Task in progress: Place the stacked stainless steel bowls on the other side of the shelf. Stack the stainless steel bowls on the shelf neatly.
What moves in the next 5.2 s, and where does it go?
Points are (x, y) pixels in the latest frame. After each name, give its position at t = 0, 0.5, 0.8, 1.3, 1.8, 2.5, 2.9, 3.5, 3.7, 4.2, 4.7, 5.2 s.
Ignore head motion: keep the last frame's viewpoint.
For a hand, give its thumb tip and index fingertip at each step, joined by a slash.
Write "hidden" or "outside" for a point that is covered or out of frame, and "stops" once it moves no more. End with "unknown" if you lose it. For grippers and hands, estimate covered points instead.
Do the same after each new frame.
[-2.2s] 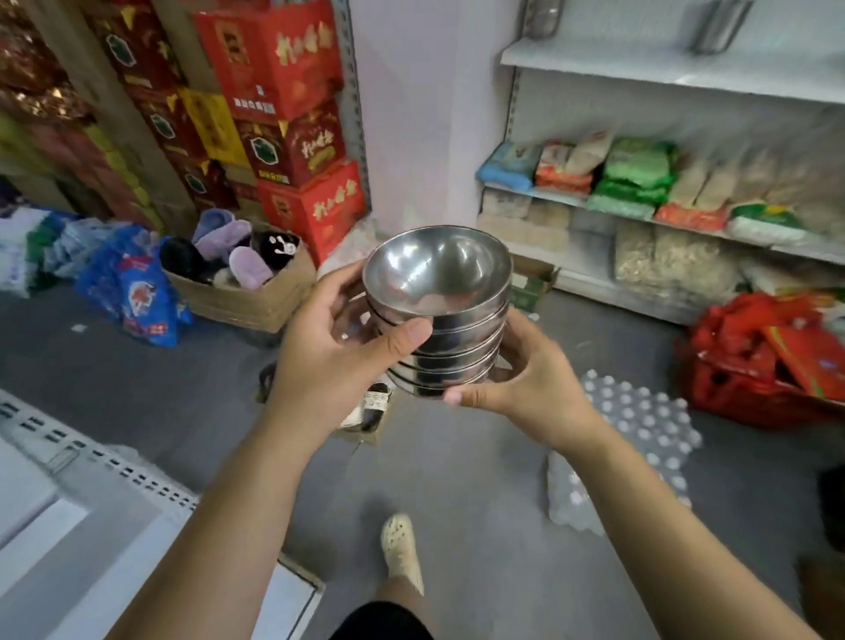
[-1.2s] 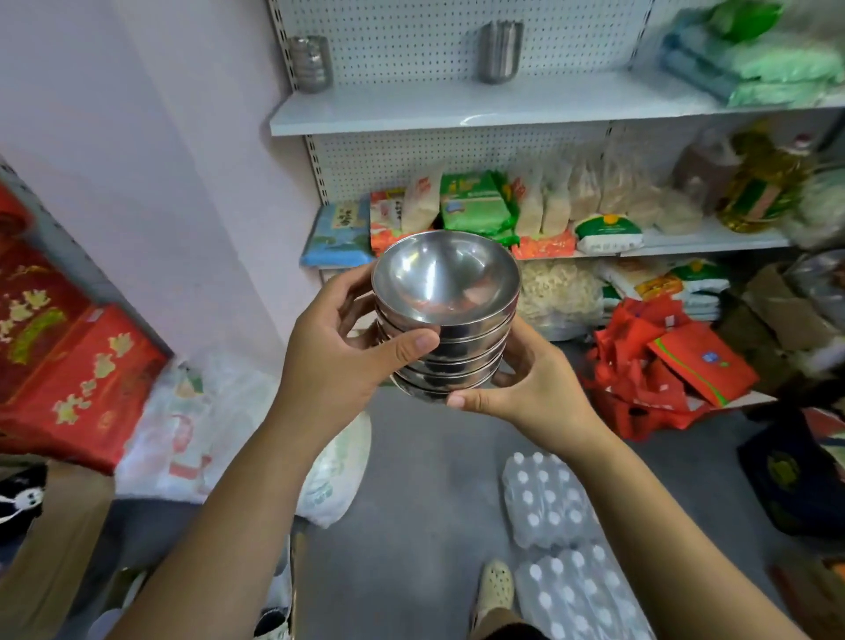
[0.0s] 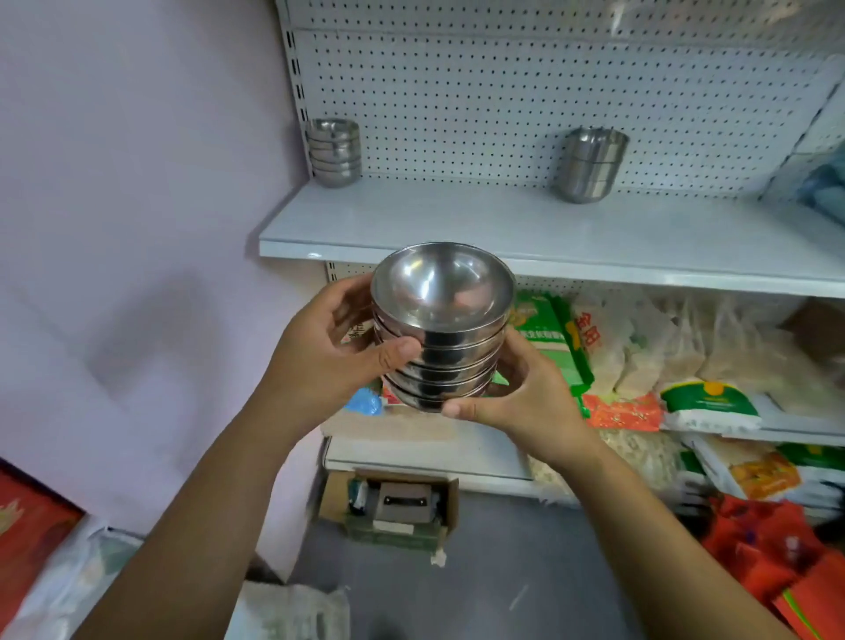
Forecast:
stack of small steel bowls: (441, 325) (390, 235) (392, 183) (404, 171) (403, 172) (391, 160) (393, 149) (393, 149) (392, 151) (392, 151) hidden hidden
left hand: (420, 346)/(384, 278) (371, 244)/(351, 215) (376, 189)/(362, 167) (392, 180)/(378, 163) (394, 184)/(379, 163) (360, 218)/(347, 223) (355, 219)/(347, 224) (354, 219)/(346, 222) (357, 220)/(346, 225) (362, 289)/(342, 280) outside outside
right hand: (453, 414)/(469, 341) (398, 302)/(410, 254) (401, 238)/(405, 201) (415, 212)/(411, 185) (412, 218)/(411, 189) (392, 191)/(403, 169) (384, 178)/(405, 161) (388, 182)/(419, 167) (396, 197)/(416, 180) (401, 263)/(389, 241) (315, 577)/(269, 557) outside

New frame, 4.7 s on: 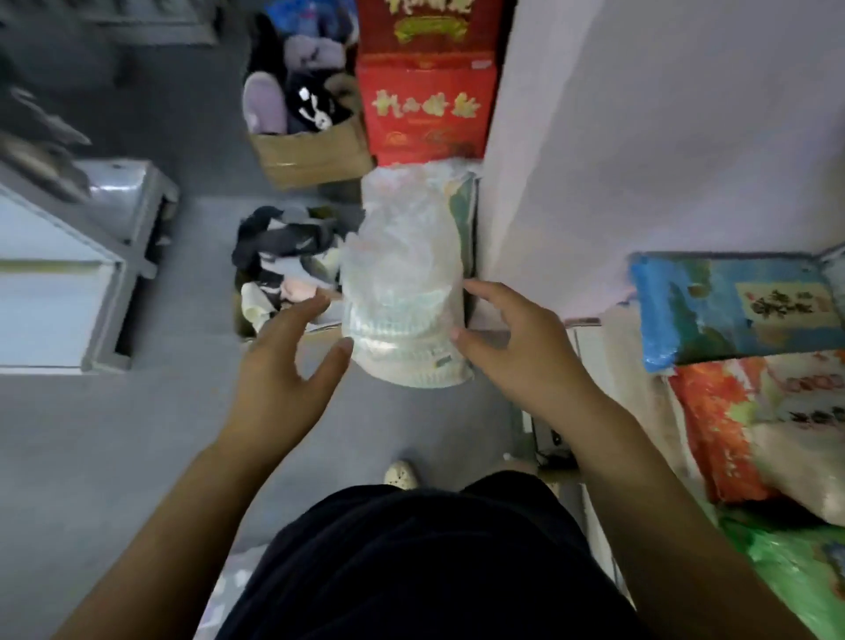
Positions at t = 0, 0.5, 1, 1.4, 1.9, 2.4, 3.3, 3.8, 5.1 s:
left hand: (346, 343)/(330, 303) (76, 470)/(46, 453) outside outside outside outside outside outside outside
right hand: (450, 324)/(461, 276) (155, 370)/(141, 334) outside outside outside outside outside outside outside

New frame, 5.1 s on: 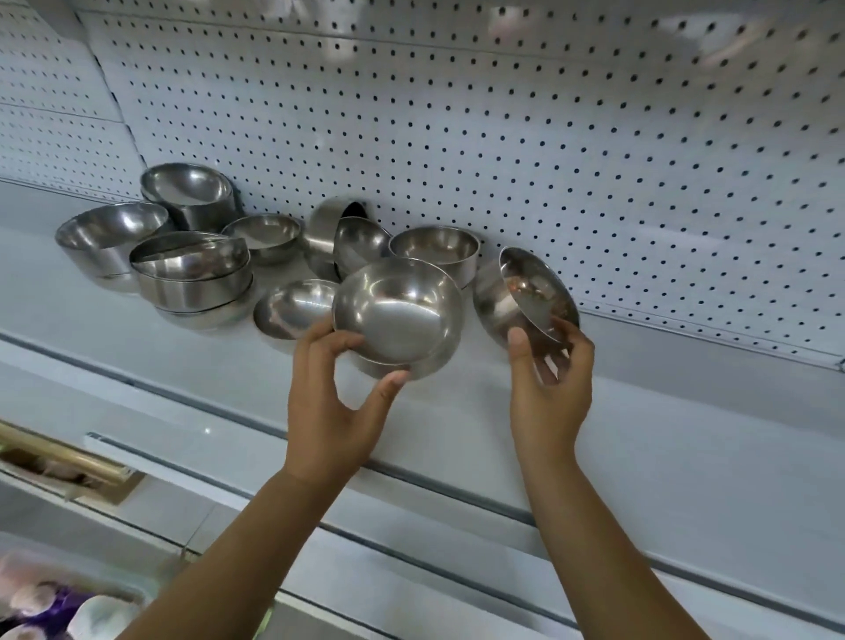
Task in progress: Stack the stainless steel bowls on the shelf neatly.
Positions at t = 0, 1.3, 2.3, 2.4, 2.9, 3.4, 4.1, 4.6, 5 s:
straight-sided steel bowl: (526, 301) (439, 330) (472, 307) (485, 310) (515, 315) (512, 326) (509, 346) (473, 361) (475, 436)
straight-sided steel bowl: (397, 317) (435, 388) (467, 351) (478, 357) (506, 361) (503, 363) (502, 372) (467, 393) (463, 472)
straight-sided steel bowl: (434, 252) (434, 252) (434, 252) (434, 252) (432, 255) (495, 245) (516, 291) (481, 302) (496, 351)
left hand: (401, 372)/(362, 338) (407, 385)/(391, 331) (401, 265)/(400, 250) (406, 267)/(404, 257) (423, 269)/(410, 270) (458, 265)/(454, 245) (474, 306)/(475, 267) (441, 306)/(433, 267) (422, 346)/(430, 311)
right hand: (512, 333)/(550, 317) (438, 373)/(475, 321) (435, 366)/(527, 281) (449, 371)/(540, 288) (481, 375)/(572, 298) (481, 376)/(567, 300) (477, 378)/(566, 301) (449, 402)/(538, 306) (447, 486)/(556, 365)

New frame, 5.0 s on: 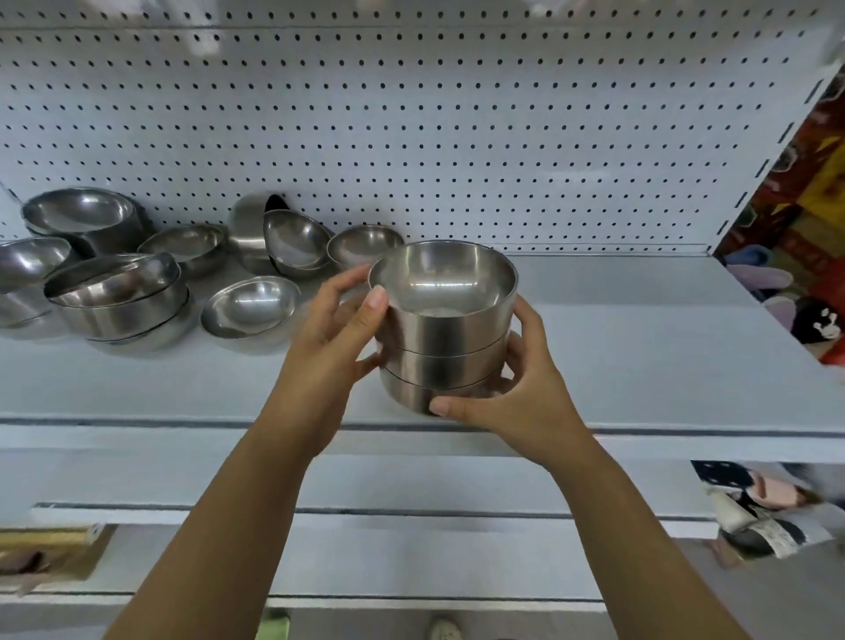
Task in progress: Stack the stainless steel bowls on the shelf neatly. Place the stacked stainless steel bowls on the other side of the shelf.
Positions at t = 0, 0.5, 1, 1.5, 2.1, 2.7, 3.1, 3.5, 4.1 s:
straight-sided steel bowl: (444, 366) (520, 554) outside outside outside outside outside outside hidden
straight-sided steel bowl: (441, 396) outside outside outside outside outside hidden hidden hidden
straight-sided steel bowl: (444, 296) (551, 530) outside outside outside outside hidden hidden hidden
left hand: (381, 297)/(379, 270) (456, 498)/(478, 444) outside outside outside outside unknown
right hand: (431, 413)/(495, 291) outside/(620, 509) outside outside outside outside unknown

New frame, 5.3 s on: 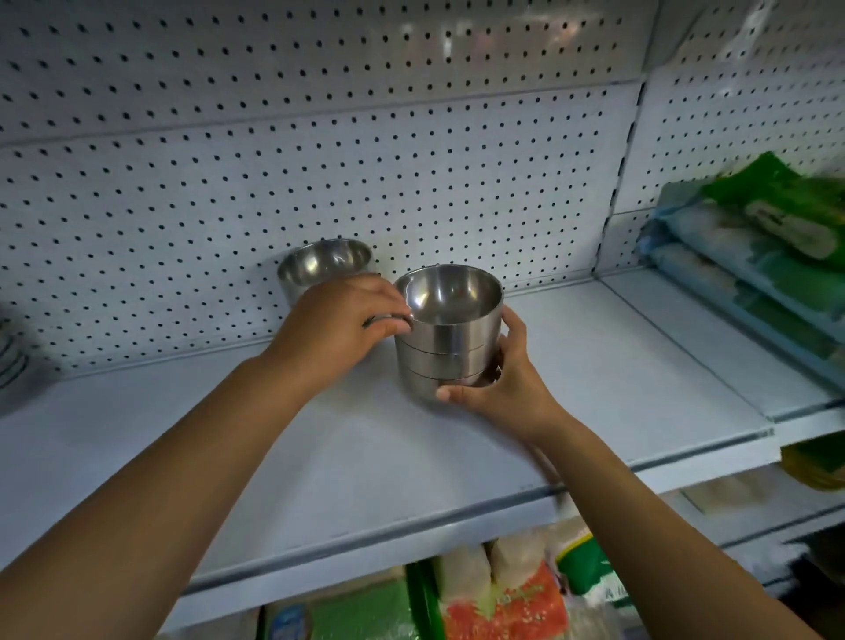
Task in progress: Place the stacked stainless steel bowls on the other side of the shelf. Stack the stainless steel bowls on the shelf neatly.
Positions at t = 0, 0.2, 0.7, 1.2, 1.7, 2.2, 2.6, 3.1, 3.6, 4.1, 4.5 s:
straight-sided steel bowl: (446, 363) (443, 339) (423, 309) (430, 300) (430, 300) hidden hidden hidden hidden hidden hidden
straight-sided steel bowl: (444, 388) (443, 356) (426, 324) (423, 326) hidden hidden hidden hidden hidden hidden hidden
straight-sided steel bowl: (449, 306) (446, 283) (423, 256) (418, 262) hidden hidden hidden hidden hidden hidden hidden
left hand: (406, 325)/(408, 318) (409, 303)/(404, 298) (384, 303)/(391, 260) (351, 376)/(342, 329) outside unknown
right hand: (441, 396)/(491, 305) (437, 368)/(481, 286) (422, 329)/(465, 267) (407, 389)/(436, 330) outside unknown

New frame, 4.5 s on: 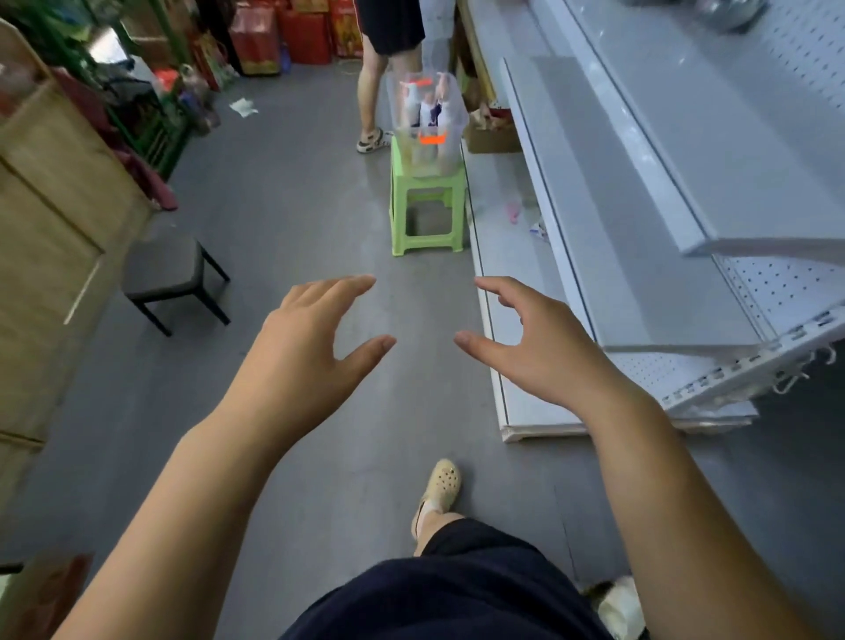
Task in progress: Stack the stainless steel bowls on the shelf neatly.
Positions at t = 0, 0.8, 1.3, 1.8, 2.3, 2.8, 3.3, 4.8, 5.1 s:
small shallow steel bowl: hidden outside outside outside outside outside outside (667, 21) (668, 25)
small shallow steel bowl: hidden (730, 10) (730, 10) (730, 10) (730, 10) (727, 13) outside (691, 0) (694, 4)
left hand: (392, 341)/(371, 274) (463, 70)/(460, 37) (492, 15)/outside outside outside outside outside outside outside
right hand: (459, 333)/(475, 276) (522, 80)/(541, 62) (531, 31)/(559, 25) outside (674, 5)/(713, 3) (686, 5)/(725, 8) outside outside (648, 4)/outside

